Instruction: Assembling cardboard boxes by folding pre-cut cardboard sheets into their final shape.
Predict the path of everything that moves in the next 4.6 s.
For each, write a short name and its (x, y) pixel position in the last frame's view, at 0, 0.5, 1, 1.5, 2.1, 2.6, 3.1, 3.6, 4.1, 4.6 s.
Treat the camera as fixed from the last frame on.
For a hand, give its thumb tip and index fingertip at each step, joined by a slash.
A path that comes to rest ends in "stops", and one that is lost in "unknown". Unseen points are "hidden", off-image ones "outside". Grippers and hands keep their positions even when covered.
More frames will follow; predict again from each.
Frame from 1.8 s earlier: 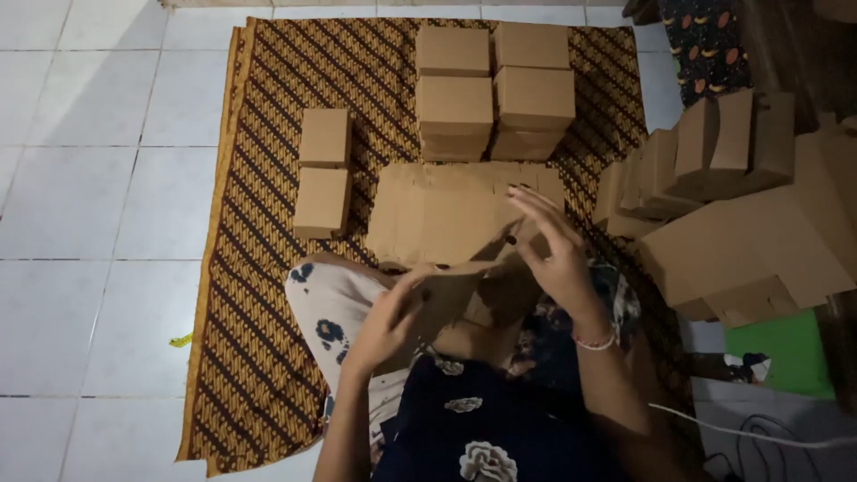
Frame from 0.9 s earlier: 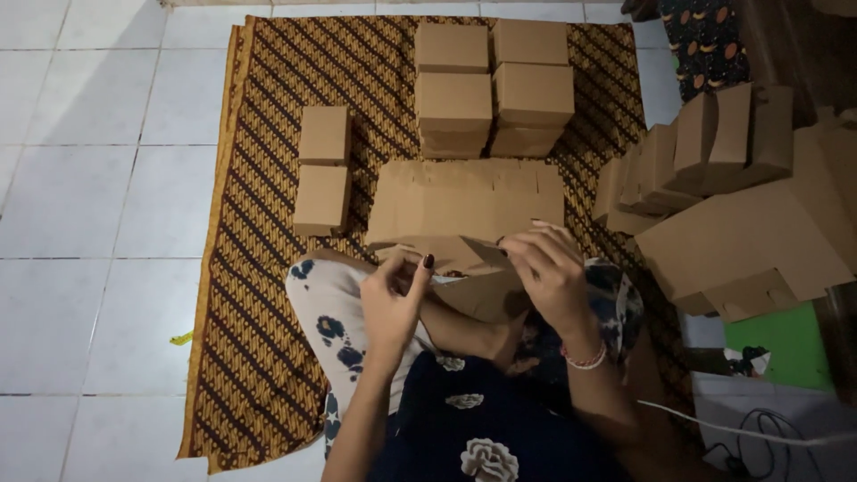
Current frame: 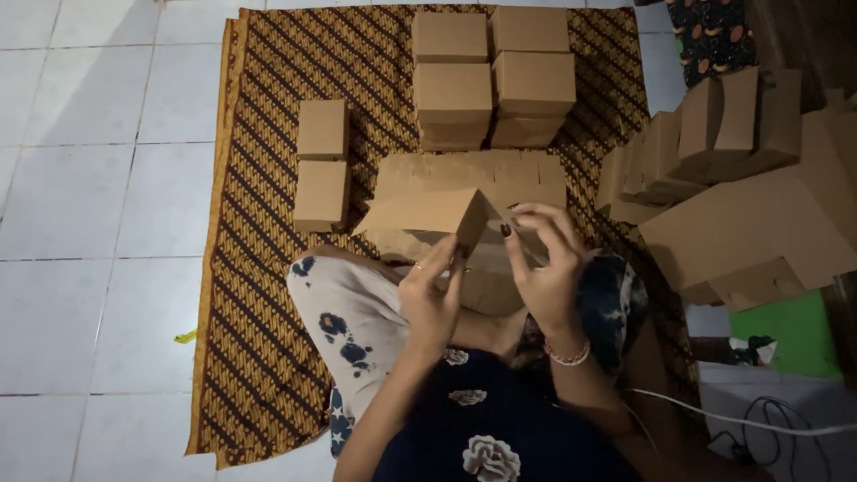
brown pre-cut cardboard box blank: (458, 230) (450, 222) (450, 221) (441, 222) (439, 221) (438, 228) (481, 233) (494, 227) (428, 234) (454, 226)
left hand: (461, 260)/(457, 236) (470, 255)/(467, 228) (471, 252)/(469, 229) (471, 251)/(467, 229) (469, 257)/(458, 229) (482, 264)/(472, 231) (428, 243)/(445, 229) (446, 253)/(437, 230) (485, 286)/(476, 277) (484, 292)/(477, 274)
right hand: (506, 224)/(511, 226) (497, 229)/(498, 227) (495, 228)/(497, 226) (482, 230)/(484, 233) (484, 235)/(486, 232) (483, 240)/(483, 238) (558, 208)/(558, 212) (584, 207)/(584, 210) (541, 258)/(540, 249) (487, 295)/(484, 294)

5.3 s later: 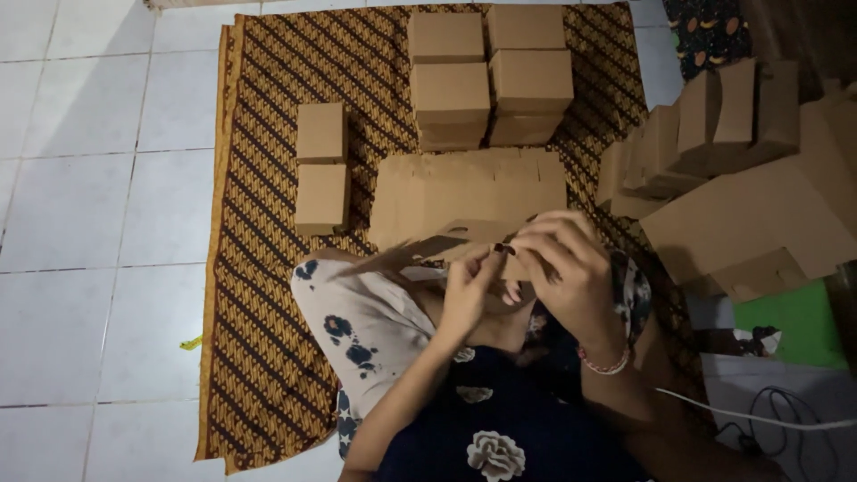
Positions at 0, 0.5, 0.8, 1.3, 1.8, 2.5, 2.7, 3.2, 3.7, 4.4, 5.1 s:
brown pre-cut cardboard box blank: (455, 244) (450, 236) (450, 236) (443, 233) (455, 241) (456, 241) (456, 243) (455, 254) (493, 261) (492, 257) (490, 231)
left hand: (502, 253)/(511, 261) (497, 238)/(508, 252) (496, 238)/(508, 251) (491, 239)/(505, 247) (500, 252)/(491, 224) (497, 262)/(493, 239) (501, 261)/(498, 240) (516, 269)/(518, 253) (444, 230)/(478, 244) (444, 239)/(458, 242) (474, 237)/(469, 227)
right hand: (519, 237)/(516, 240) (519, 232)/(521, 238) (520, 233)/(520, 240) (518, 239)/(517, 241) (528, 233)/(523, 230) (526, 247)/(522, 240) (514, 250)/(509, 241) (508, 257)/(490, 252) (536, 234)/(531, 236) (539, 235)/(531, 241) (535, 213)/(534, 212)

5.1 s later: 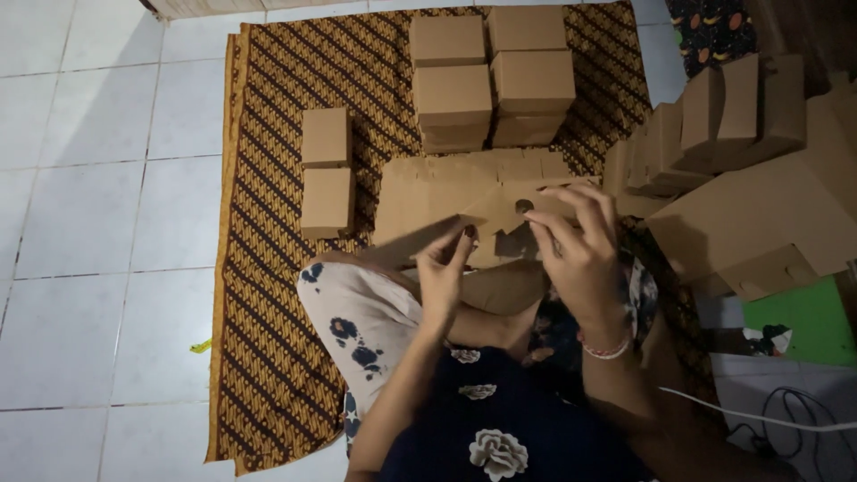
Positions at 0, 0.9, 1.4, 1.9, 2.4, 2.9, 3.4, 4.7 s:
brown pre-cut cardboard box blank: (489, 230) (466, 241) (466, 242) (463, 243) (459, 246) (456, 254) (451, 245) (447, 238)
left hand: (473, 237)/(468, 227) (486, 242)/(477, 239) (485, 249)/(483, 243) (486, 240)/(477, 245) (484, 240)/(481, 239) (477, 263)/(490, 246) (483, 248)/(483, 242) (498, 248)/(488, 253)
right hand: (532, 212)/(531, 211) (504, 223)/(503, 224) (505, 224)/(506, 226) (501, 225)/(503, 227) (498, 227)/(500, 227) (494, 229)/(496, 231) (490, 242)/(486, 241) (466, 245)/(465, 241)

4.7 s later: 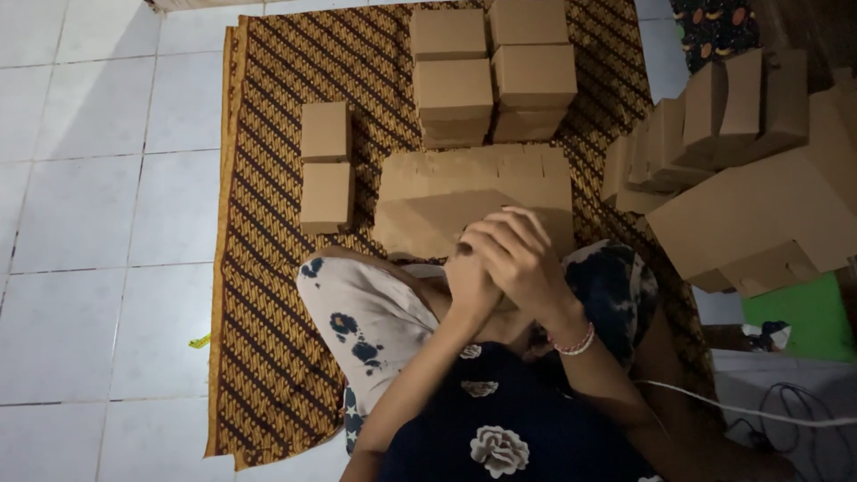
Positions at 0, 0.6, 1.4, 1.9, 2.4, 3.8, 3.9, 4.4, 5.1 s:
brown pre-cut cardboard box blank: (449, 234) (486, 259) (482, 247) (482, 242) (466, 222) (455, 221) (456, 221) (455, 216) (482, 225)
left hand: (499, 245)/(489, 250) (459, 226)/(476, 247) (455, 227)/(457, 213) (470, 237)/(470, 216) (476, 241)/(473, 220) (479, 237)/(472, 212) (481, 236)/(473, 212) (492, 240)/(486, 213) (399, 220)/(431, 216)
right hand: (467, 242)/(466, 238) (516, 215)/(508, 213) (513, 218)/(511, 219) (516, 216)/(512, 218) (511, 216)/(506, 218) (498, 223)/(497, 223) (494, 224)/(495, 223) (494, 225)/(502, 226) (559, 205)/(558, 207)

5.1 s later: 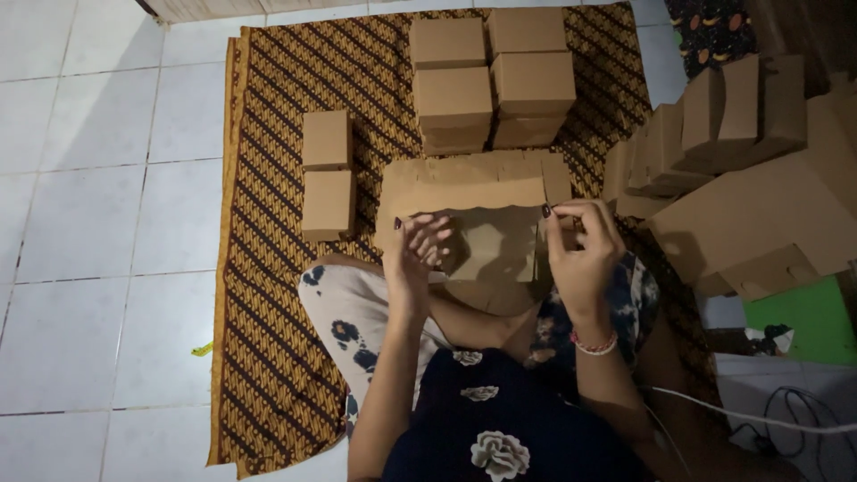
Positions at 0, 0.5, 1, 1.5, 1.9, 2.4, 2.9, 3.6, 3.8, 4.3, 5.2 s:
brown pre-cut cardboard box blank: (479, 228) (490, 237) (498, 234) (474, 237) (455, 239) (448, 243) (459, 255) (467, 259) (462, 252) (466, 259) (474, 256)
left hand: (397, 223)/(429, 219) (388, 234)/(413, 237) (431, 264)/(411, 221) (415, 256)/(406, 207) (405, 258)/(410, 202) (429, 240)/(437, 220) (431, 246)/(439, 224) (422, 265)/(433, 215) (417, 266)/(431, 212) (418, 271)/(437, 218) (488, 269)/(465, 280)
right hand: (556, 207)/(555, 209) (584, 201)/(581, 208) (617, 190)/(619, 202) (554, 225)/(598, 166) (466, 248)/(458, 212) (459, 230)/(440, 207) (477, 228)/(458, 213) (501, 230)/(478, 231) (482, 236)/(463, 233) (470, 243)/(464, 228) (480, 225)/(482, 225)

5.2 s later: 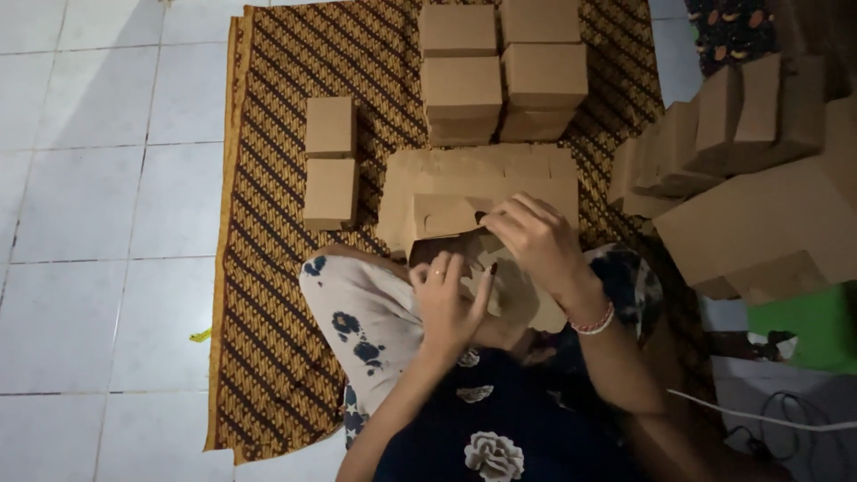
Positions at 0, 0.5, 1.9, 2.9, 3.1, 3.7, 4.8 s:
brown pre-cut cardboard box blank: (479, 254) (480, 251) (478, 249) (459, 236) (457, 236) (440, 230) (461, 253)
left hand: (493, 268)/(470, 278) (471, 245)/(473, 243) (471, 241)/(478, 239) (462, 227)/(452, 223) (463, 225)/(450, 244) (439, 216)/(439, 225) (441, 234)/(436, 238)
right hand: (486, 223)/(489, 223) (486, 220)/(489, 221) (489, 227)/(490, 228) (496, 226)/(470, 228) (495, 235)/(469, 231) (476, 292)/(494, 269) (498, 240)/(501, 240)

